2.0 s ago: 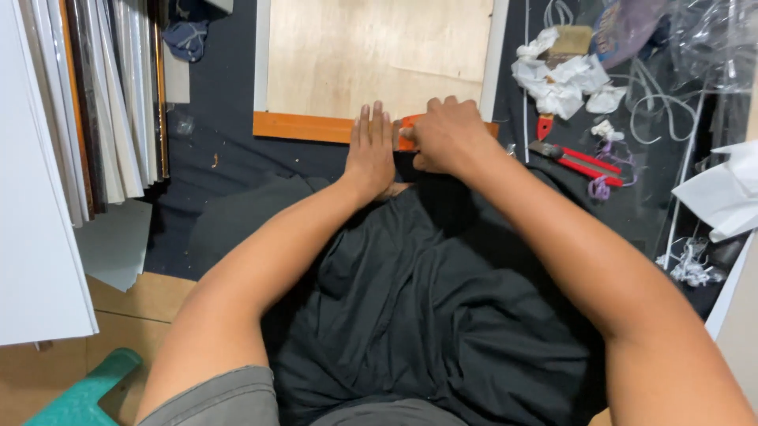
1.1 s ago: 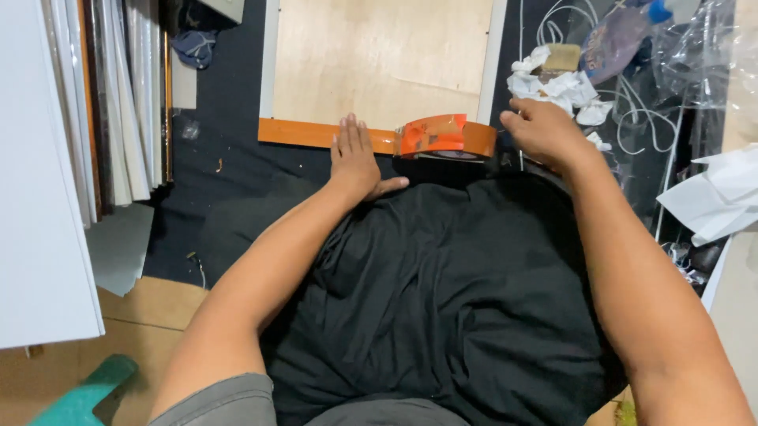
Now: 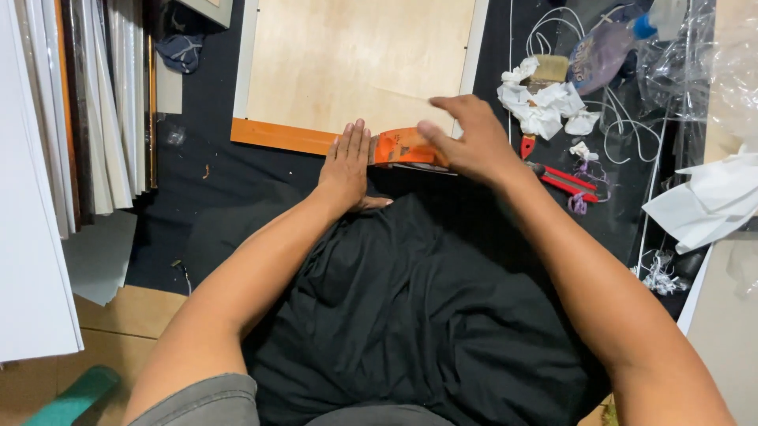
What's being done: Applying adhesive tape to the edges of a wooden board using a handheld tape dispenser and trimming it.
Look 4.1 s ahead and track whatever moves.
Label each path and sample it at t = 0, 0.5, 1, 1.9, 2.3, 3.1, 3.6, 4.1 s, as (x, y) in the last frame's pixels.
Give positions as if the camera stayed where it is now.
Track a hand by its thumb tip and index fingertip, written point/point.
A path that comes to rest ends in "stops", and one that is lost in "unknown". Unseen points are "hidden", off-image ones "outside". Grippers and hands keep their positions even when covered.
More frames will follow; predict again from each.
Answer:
orange tape dispenser with brown tape roll: (410, 148) (398, 144) (421, 156) (489, 170) (488, 169) (489, 171) (488, 171) (495, 170)
left hand: (389, 207)/(366, 131) (369, 177)/(376, 123) (372, 201)/(366, 129) (382, 219)/(366, 134) (382, 219)/(367, 135) (383, 219)/(364, 133) (383, 219)/(365, 134) (433, 201)/(402, 140)
right hand: (422, 127)/(432, 103) (411, 167)/(400, 145) (439, 175)/(415, 152) (504, 190)/(482, 167) (506, 191)/(481, 168) (501, 187)/(480, 170) (503, 188)/(479, 170) (507, 188)/(481, 167)

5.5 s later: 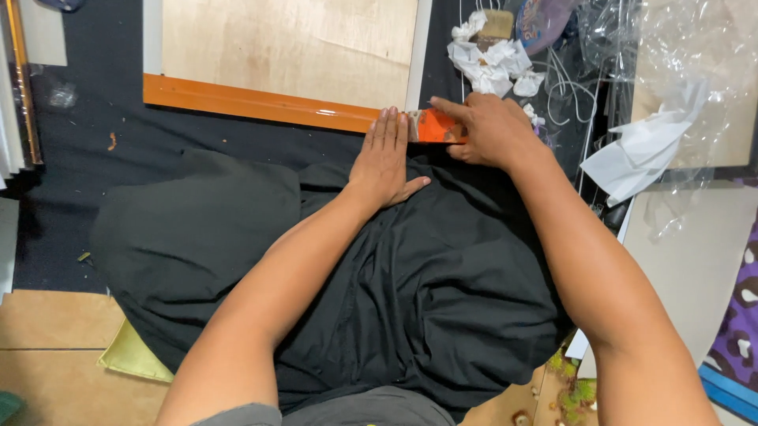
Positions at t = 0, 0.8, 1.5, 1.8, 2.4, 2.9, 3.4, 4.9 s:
red utility knife with purple string: hidden hidden hidden hidden (537, 162) (550, 148) (474, 98) (435, 130)
left hand: (428, 182)/(401, 118) (428, 193)/(408, 120) (434, 193)/(413, 119) (434, 185)/(407, 118) (435, 189)/(416, 125) (438, 191)/(416, 123) (436, 192)/(423, 121) (434, 155)/(425, 112)
right hand: (452, 149)/(437, 106) (447, 148)/(432, 112) (458, 148)/(441, 112) (460, 149)/(443, 112) (549, 122)/(540, 115) (567, 166)/(571, 171) (473, 112)/(483, 100) (426, 142)/(422, 125)

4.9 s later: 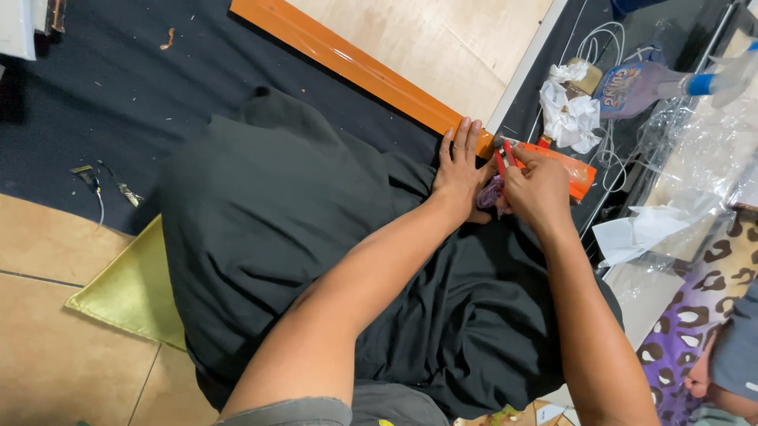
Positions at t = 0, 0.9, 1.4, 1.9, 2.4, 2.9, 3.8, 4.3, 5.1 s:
orange tape dispenser with brown tape roll: (559, 169) (559, 169) (559, 169) (559, 169) (559, 174) (730, 189) outside outside outside
red utility knife with purple string: (503, 159) (499, 166) (509, 171) (565, 119) (547, 125) (547, 125) hidden hidden hidden
left hand: (489, 181)/(508, 141) (478, 186)/(508, 151) (479, 214)/(513, 157) (474, 219)/(508, 157) (476, 211)/(508, 146) (460, 175)/(483, 121) (462, 134)/(469, 60) (469, 123)/(468, 47) (455, 159)/(480, 94)
right hand: (512, 178)/(506, 155) (525, 165)/(509, 152) (533, 162)/(516, 159) (600, 145)/(590, 130) (540, 193)/(549, 159) (690, 172)/(697, 121) (749, 153)/(723, 134) (726, 144)/(708, 124) (727, 133)/(707, 116)

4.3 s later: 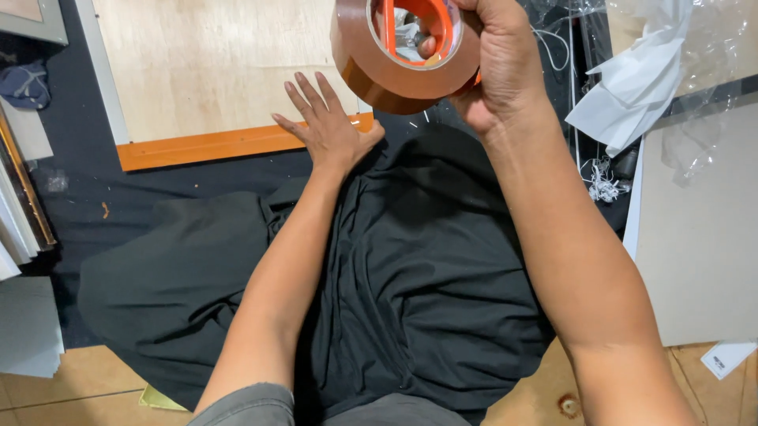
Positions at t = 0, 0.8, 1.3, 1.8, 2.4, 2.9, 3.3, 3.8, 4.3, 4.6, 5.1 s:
orange tape dispenser with brown tape roll: (406, 45) (356, 71) (312, 84) (307, 72) (299, 69) (307, 70) (316, 67) (322, 60) (317, 62) (314, 63) (352, 58)
left hand: (376, 120)/(315, 74) (390, 155)/(357, 95) (202, 138)/(139, 145) (81, 134)/(106, 185) (87, 143)/(111, 171) (74, 162)/(86, 160) (109, 162)/(99, 171) (105, 167)/(106, 165) (100, 159)/(103, 163) (83, 157)/(92, 160) (148, 129)/(132, 97)

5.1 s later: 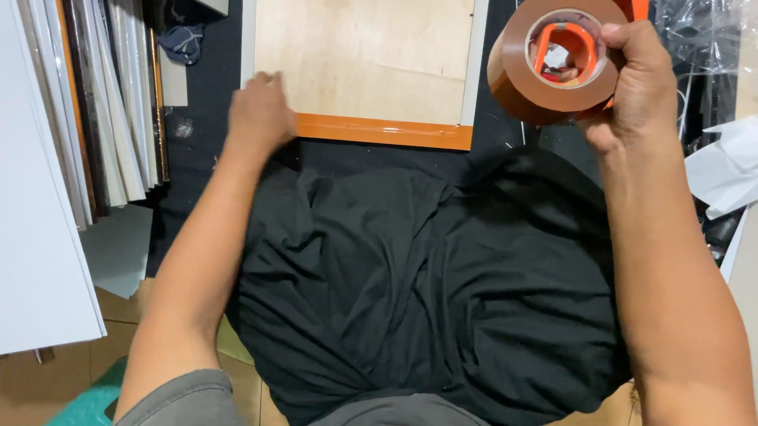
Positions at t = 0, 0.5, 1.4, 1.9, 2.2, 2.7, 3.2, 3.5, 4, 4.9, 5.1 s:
orange tape dispenser with brown tape roll: (560, 56) (565, 55) (517, 71) (477, 118) (483, 112) (521, 101) (451, 56) (413, 14) (399, 19) stops
white-framed wooden board: (362, 70) (362, 70) (359, 31) (368, 7) (367, 8) (390, 31) (372, 24) (360, 38) stops
left hand: (278, 107)/(275, 79) (462, 156)/(450, 112) (285, 78)/(238, 65) (273, 80)/(228, 79) (269, 81)/(226, 85) (340, 112)/(266, 60) (342, 89)/(276, 32) (319, 78)/(236, 30) (333, 76)/(260, 21) (340, 93)/(275, 33) (362, 126)/(311, 63)
right hand: (618, 34)/(601, 20) (620, 35)/(602, 27) (536, 79)/(547, 74) (494, 123)/(496, 109) (500, 120)/(500, 104) (537, 113)/(540, 89) (465, 60)/(484, 35) (422, 14)/(443, 9) (535, 53)/(538, 61) (517, 97)/(528, 92) (373, 189)/(373, 132)

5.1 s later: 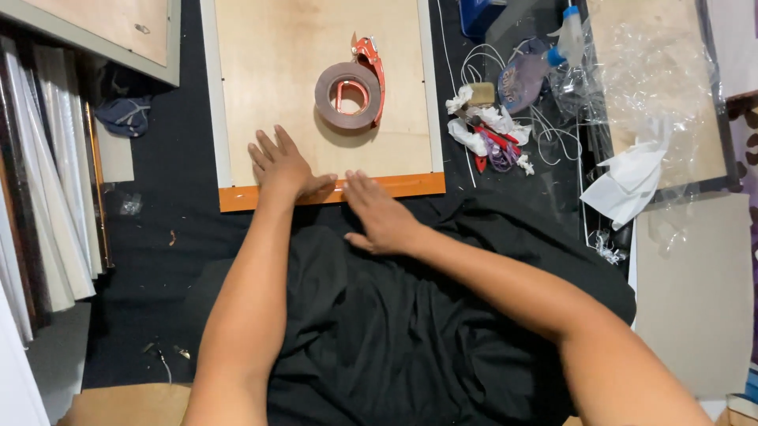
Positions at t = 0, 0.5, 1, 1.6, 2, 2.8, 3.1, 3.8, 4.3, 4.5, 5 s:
small white tissue wad: (525, 164) hidden hidden (391, 171) (266, 182) (267, 191) (276, 192) (249, 200) (367, 182) (348, 186) (391, 185)
left hand: (331, 179)/(275, 128) (325, 169)/(268, 117) (269, 139)/(185, 103) (271, 216)/(225, 181) (265, 214)/(231, 181) (257, 216)/(227, 182) (256, 218)/(218, 185) (259, 221)/(223, 187) (258, 221)/(231, 186) stops
right hand: (350, 236)/(344, 183) (495, 156)/(499, 163) (537, 160)/(552, 158) (386, 170)/(389, 163) (257, 183)/(261, 176) (264, 193)/(264, 181) (268, 195)/(274, 195) (250, 205)/(252, 201) (363, 189)/(367, 191) (344, 192)/(348, 191) (388, 191)/(391, 193)

